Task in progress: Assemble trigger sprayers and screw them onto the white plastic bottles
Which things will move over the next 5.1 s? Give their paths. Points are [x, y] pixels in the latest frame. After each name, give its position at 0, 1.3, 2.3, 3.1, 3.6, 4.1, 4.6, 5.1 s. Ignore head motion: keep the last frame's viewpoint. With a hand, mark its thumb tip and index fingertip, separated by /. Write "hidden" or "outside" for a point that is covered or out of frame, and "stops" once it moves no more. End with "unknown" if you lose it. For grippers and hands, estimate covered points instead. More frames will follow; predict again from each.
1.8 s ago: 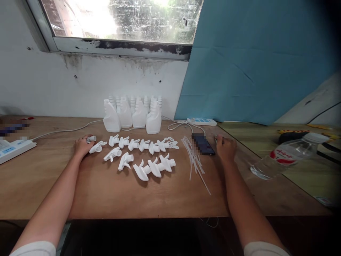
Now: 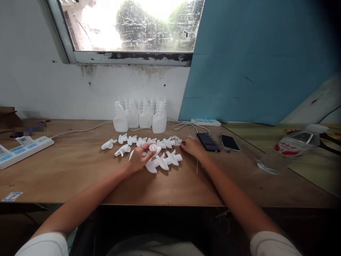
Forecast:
white trigger sprayer head: [152, 149] [155, 159] [156, 146] [148, 150] [161, 172] stops
thin white dip tube: hidden hidden hidden [191, 115] [163, 133] [172, 133] [169, 135] [172, 134]
left hand: [155, 150]/[155, 145] [156, 159]/[153, 158] [152, 151]/[151, 144] [154, 153]/[148, 149] [165, 181]/[167, 171] [165, 178]/[165, 173] stops
right hand: [181, 144]/[181, 145] [158, 164]/[154, 158] [168, 147]/[165, 140] [189, 122]/[188, 125] [163, 138]/[164, 148] [169, 139]/[169, 152] [167, 141]/[167, 154] [168, 142]/[167, 155]

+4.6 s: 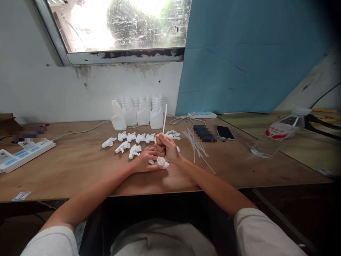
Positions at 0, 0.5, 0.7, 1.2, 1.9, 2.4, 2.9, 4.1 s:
white trigger sprayer head: [160, 162] [160, 162] [159, 163] [159, 163] [160, 163] [160, 157] [160, 126] [175, 125]
thin white dip tube: [164, 127] [167, 126] [160, 128] [151, 130] [164, 128] [169, 123] [141, 99] [147, 119]
left hand: [163, 168]/[163, 165] [163, 169]/[162, 165] [162, 169]/[162, 164] [162, 169]/[161, 165] [163, 169]/[160, 166] [161, 164]/[159, 163] [145, 125]/[141, 124] [112, 122]/[109, 118]
right hand: [162, 133]/[164, 145] [163, 133]/[163, 146] [159, 137]/[161, 149] [154, 140]/[161, 151] [163, 137]/[167, 151] [158, 141]/[157, 144] [164, 129]/[168, 130] [178, 126]/[180, 123]

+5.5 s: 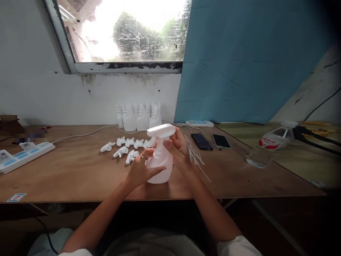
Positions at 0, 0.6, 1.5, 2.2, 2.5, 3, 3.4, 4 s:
white trigger sprayer head: [161, 132] [158, 130] [156, 131] [158, 132] [158, 130] [158, 130] [156, 131] [150, 129]
white plastic bottle: [159, 165] [156, 167] [151, 164] [152, 165] [155, 165] [158, 166] [157, 166] [152, 167]
left hand: [164, 168]/[155, 153] [162, 126]/[165, 115] [163, 130]/[160, 130] [164, 131]/[162, 131] [160, 116]/[163, 116] [158, 136]/[159, 128] [158, 134]/[157, 129] [152, 133]/[150, 124]
right hand: [165, 140]/[166, 128] [156, 141]/[158, 132] [155, 140]/[157, 131] [156, 140]/[156, 137] [154, 138]/[155, 134] [155, 143]/[156, 144] [152, 146]/[153, 139] [148, 143]/[150, 140]

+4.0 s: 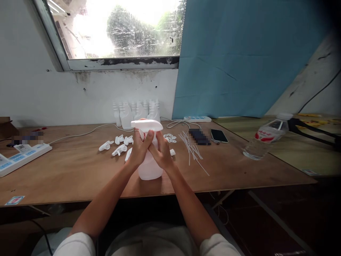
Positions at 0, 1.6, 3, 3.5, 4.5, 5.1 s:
white trigger sprayer head: [148, 126] [57, 111] stops
white trigger sprayer head: [106, 146] [106, 146] [149, 144] [147, 146] [149, 143] [146, 141]
white plastic bottle: [150, 164] [73, 133] stops
left hand: [150, 130]/[148, 121] [81, 141]/[75, 145] [152, 148]/[148, 139] [149, 148]/[149, 145] [151, 148]/[150, 146] [148, 144]/[146, 138]
right hand: [146, 140]/[148, 137] [173, 132]/[171, 135] [155, 144]/[151, 144] [154, 143]/[150, 142] [155, 137]/[152, 136] [161, 133]/[159, 139]

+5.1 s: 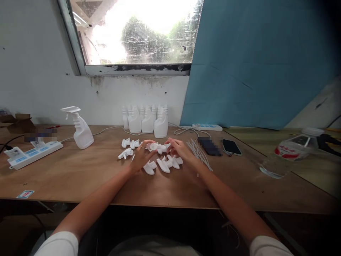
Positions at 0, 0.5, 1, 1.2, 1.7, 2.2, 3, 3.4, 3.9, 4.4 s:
white trigger sprayer head: [155, 147] [152, 150] [150, 151] [151, 153] [151, 153] [152, 155] [152, 155] [151, 150] [177, 131] hidden
thin white dip tube: hidden hidden [192, 127] [176, 118] [176, 126] [177, 125] [178, 126] [181, 133] [194, 98] hidden
left hand: [155, 150]/[154, 143] [155, 152]/[152, 146] [156, 152]/[153, 151] [156, 153]/[154, 153] [154, 156]/[154, 156] [155, 158]/[152, 159] [157, 158]/[151, 158] [154, 152]/[151, 153] [165, 125]/[164, 124] [158, 128]/[154, 123]
right hand: [169, 140]/[166, 146] [192, 150]/[194, 150] [195, 136]/[192, 137] [180, 131]/[181, 129] [159, 127]/[163, 140] [159, 127]/[163, 140] [156, 132]/[162, 145] [154, 137]/[156, 143] [178, 132]/[182, 133] unknown

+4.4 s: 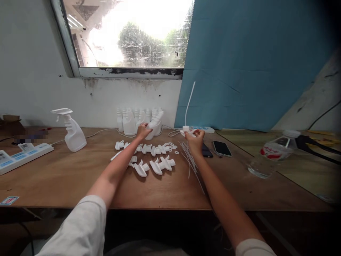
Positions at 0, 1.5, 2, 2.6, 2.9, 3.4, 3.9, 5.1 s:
white trigger sprayer head: hidden [185, 135] [169, 138] [161, 117] [161, 114] [164, 116] [161, 135] [164, 138]
white plastic bottle: [153, 125] [128, 132] [137, 137] [143, 139] [148, 146] [155, 156] [154, 175] [156, 175]
left hand: [151, 130]/[148, 125] [123, 138]/[124, 132] [132, 143]/[135, 136] [139, 144]/[137, 135] [144, 150]/[143, 140] [151, 161]/[149, 149] unknown

